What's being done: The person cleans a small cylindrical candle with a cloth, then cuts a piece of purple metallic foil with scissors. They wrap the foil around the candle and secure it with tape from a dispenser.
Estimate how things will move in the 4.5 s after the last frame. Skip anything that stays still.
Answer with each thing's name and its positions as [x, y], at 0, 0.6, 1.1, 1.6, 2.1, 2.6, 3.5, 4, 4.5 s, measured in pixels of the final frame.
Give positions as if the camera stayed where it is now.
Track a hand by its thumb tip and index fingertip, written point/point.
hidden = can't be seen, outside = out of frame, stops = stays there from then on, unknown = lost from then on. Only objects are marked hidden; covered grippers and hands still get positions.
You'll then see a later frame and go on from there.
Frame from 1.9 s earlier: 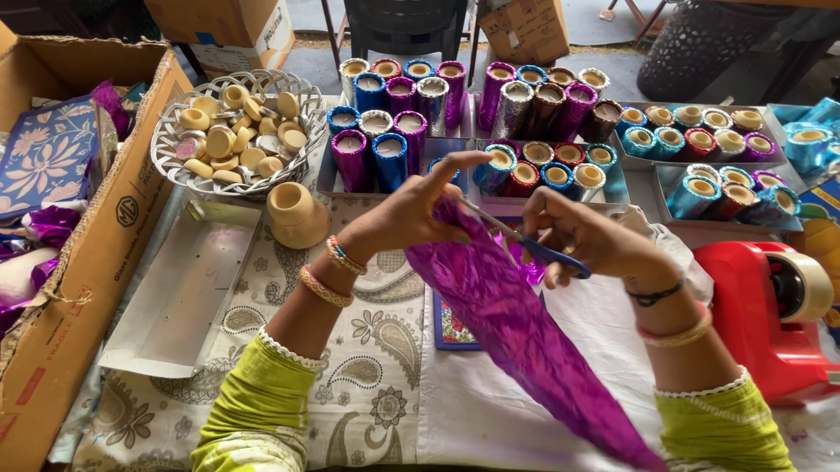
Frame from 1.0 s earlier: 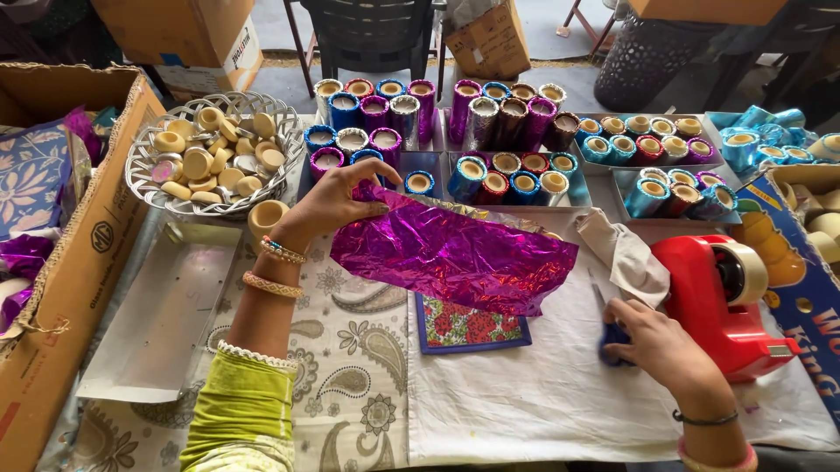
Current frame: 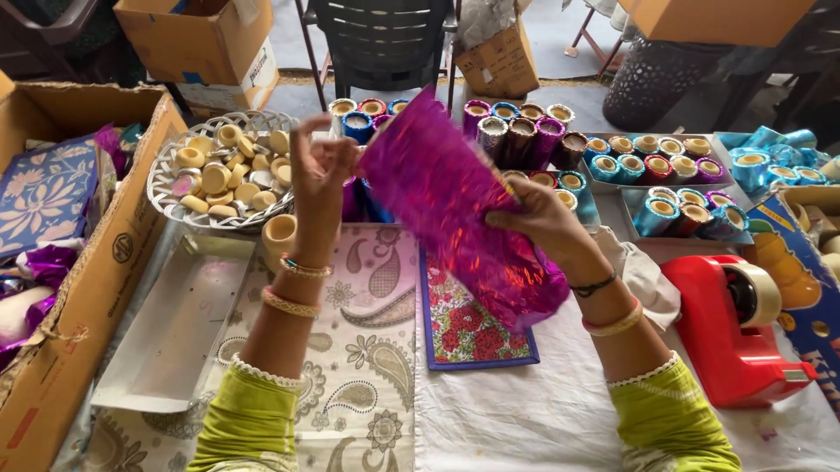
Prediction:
purple metallic foil sheets: [459, 210] [477, 189] [475, 195] [470, 206] [470, 223] [458, 212] [434, 252] [418, 257] [445, 244]
left hand: [354, 147]/[342, 125] [447, 204]/[442, 182] [448, 203]/[446, 171] [441, 195]/[443, 181] [447, 208]/[432, 173] [444, 202]/[419, 163] [434, 213]/[414, 201] [375, 197]/[368, 196] [427, 207]/[423, 195]
right hand: [489, 221]/[483, 203] [506, 184]/[525, 162] [506, 198]/[497, 174] [503, 205]/[499, 180] [506, 189]/[508, 186] [481, 200]/[489, 172] [441, 240]/[451, 210] [434, 252]/[440, 221] [477, 233]/[484, 200]

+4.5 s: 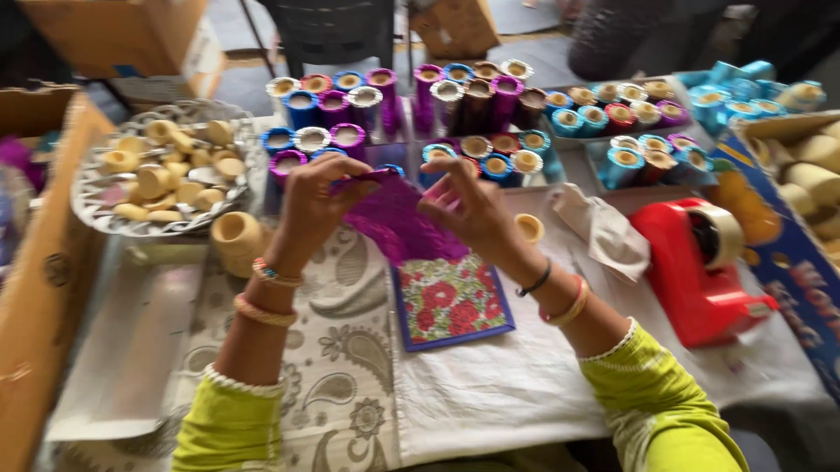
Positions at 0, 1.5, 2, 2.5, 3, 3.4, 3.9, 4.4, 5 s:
purple metallic foil sheets: [400, 220] [414, 253] [413, 252] [416, 256] [420, 257] [433, 249] [441, 261] [433, 250] [445, 263]
blue-handled scissors: hidden [528, 287] [498, 284] [493, 281] [494, 279] stops
left hand: [376, 184]/[370, 172] [398, 224]/[399, 210] [405, 229]/[401, 214] [417, 238]/[411, 225] [421, 241]/[419, 231] [429, 252]/[422, 238] [437, 259]/[431, 245] [425, 250]/[430, 232] [432, 253]/[436, 239]
right hand: [433, 204]/[434, 169] [561, 323]/[512, 273] [538, 316]/[494, 296] [532, 308]/[497, 292] [527, 305]/[494, 287] [527, 313]/[502, 289] [523, 320]/[495, 287] [529, 318]/[498, 283] [534, 323]/[502, 289]

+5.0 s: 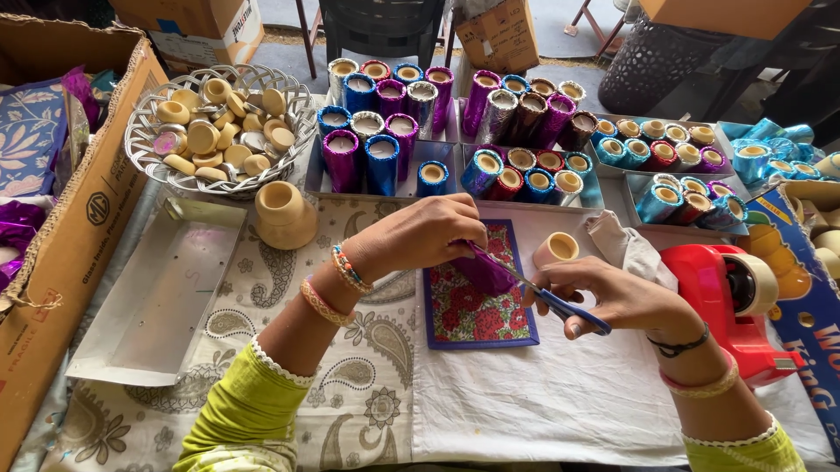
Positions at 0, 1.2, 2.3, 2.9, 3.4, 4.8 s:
purple metallic foil sheets: [486, 270] [459, 274] [466, 269] [467, 282] [459, 241] [453, 242]
blue-handled scissors: [538, 291] [527, 277] [531, 266] [533, 256] [612, 309] hidden
left hand: [474, 258]/[481, 245] [466, 243]/[487, 194] [473, 245]/[494, 179] [479, 253]/[504, 190] [456, 214]/[462, 184] [403, 255]/[403, 204]
right hand: [571, 342]/[534, 305] [550, 336]/[530, 294] [547, 316]/[537, 257] [550, 300]/[542, 251] [587, 333]/[612, 296] [483, 202]/[479, 199]

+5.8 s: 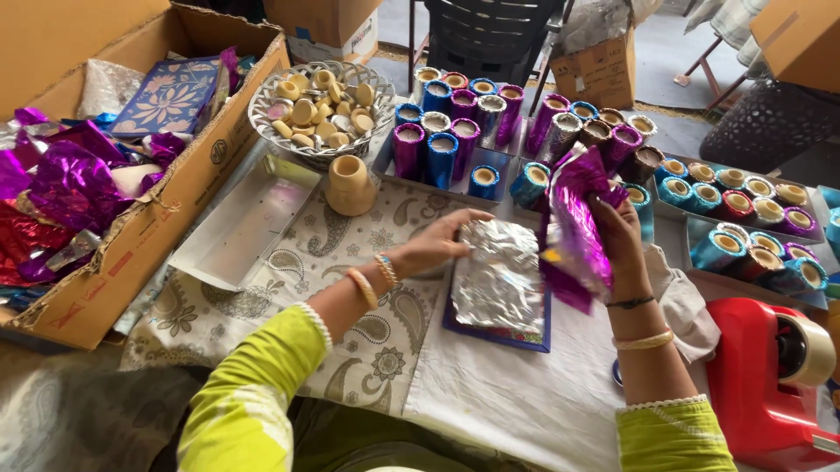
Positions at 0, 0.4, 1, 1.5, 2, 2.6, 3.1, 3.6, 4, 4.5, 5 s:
purple metallic foil sheets: [577, 226] [517, 245] [348, 196] [280, 208] [274, 202] stops
small purple and silver foil piece: [500, 275] [511, 298] [511, 298] [511, 298] [511, 298] [526, 289] [532, 284] [527, 286] [531, 276] [536, 272] [540, 244]
small cream cylindrical candle: [598, 272] [598, 272] [598, 272] [598, 272] [598, 272] [600, 264] [610, 248] stops
left hand: [474, 252]/[494, 218] [478, 214]/[481, 193] [322, 186]/[337, 152] [254, 194]/[264, 158] [272, 192]/[274, 189] [520, 270]/[536, 234] [516, 268]/[532, 240] [514, 291]/[517, 286] [494, 356]/[508, 322] [510, 319]/[510, 311] [511, 250]/[513, 234]
right hand: [598, 201]/[594, 189] [540, 213]/[545, 201] [540, 212]/[546, 198] [566, 204]/[577, 191] [597, 224]/[608, 223] [588, 296]/[581, 259] [576, 271]/[588, 247] [522, 286]/[532, 256] [521, 276]/[542, 256] [537, 265]/[539, 249] [547, 264]/[543, 251]

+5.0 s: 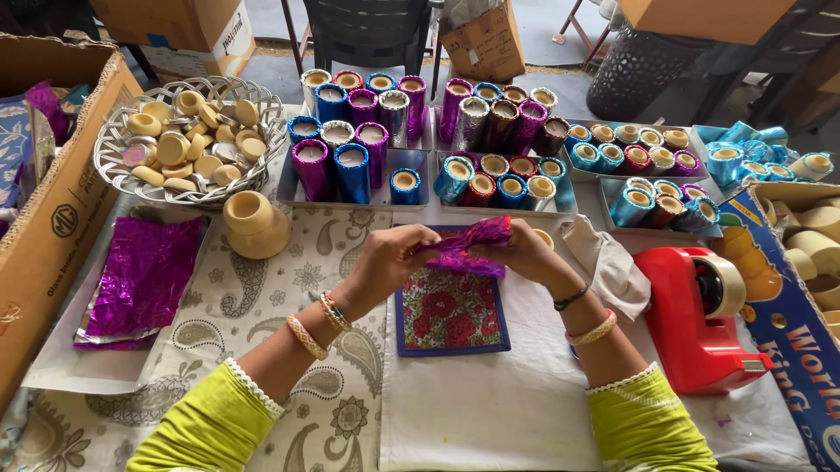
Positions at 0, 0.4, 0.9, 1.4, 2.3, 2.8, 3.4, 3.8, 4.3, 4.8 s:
small purple and silver foil piece: [465, 246] [464, 229] [458, 265] [456, 268] [452, 253] [449, 251] [450, 256] [449, 259] [450, 259] [456, 260]
small cream cylindrical candle: [541, 243] [541, 243] [530, 245] [473, 247] [448, 251] [450, 248] [455, 256] [454, 255] [454, 256] [465, 259]
left hand: [438, 252]/[436, 236] [426, 233]/[425, 230] [444, 318]/[431, 310] [439, 315]/[428, 307] [433, 262]/[429, 258] [425, 253]/[417, 255] [448, 273]/[441, 258] [443, 260]/[439, 255] [439, 258]/[435, 254] [450, 275]/[453, 266]
right hand: [475, 253]/[468, 240] [487, 228]/[482, 216] [534, 278]/[523, 235] [467, 276]/[469, 233] [462, 271]/[463, 253] [464, 257]/[466, 253] [465, 260]/[466, 255] [465, 259]/[466, 253] stops

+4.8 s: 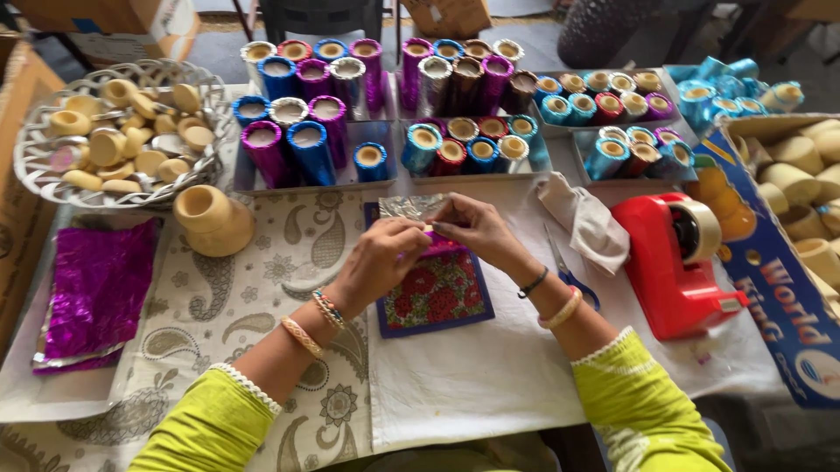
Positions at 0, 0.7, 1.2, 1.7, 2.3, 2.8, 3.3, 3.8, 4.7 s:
right hand: [436, 227]/[435, 221] [705, 257]/[717, 260] [726, 288]/[732, 287] [732, 285]/[724, 288] [747, 293]/[741, 290] [748, 306]/[760, 305] [742, 325]/[751, 323] [702, 341]/[706, 342] [439, 234]/[439, 226]

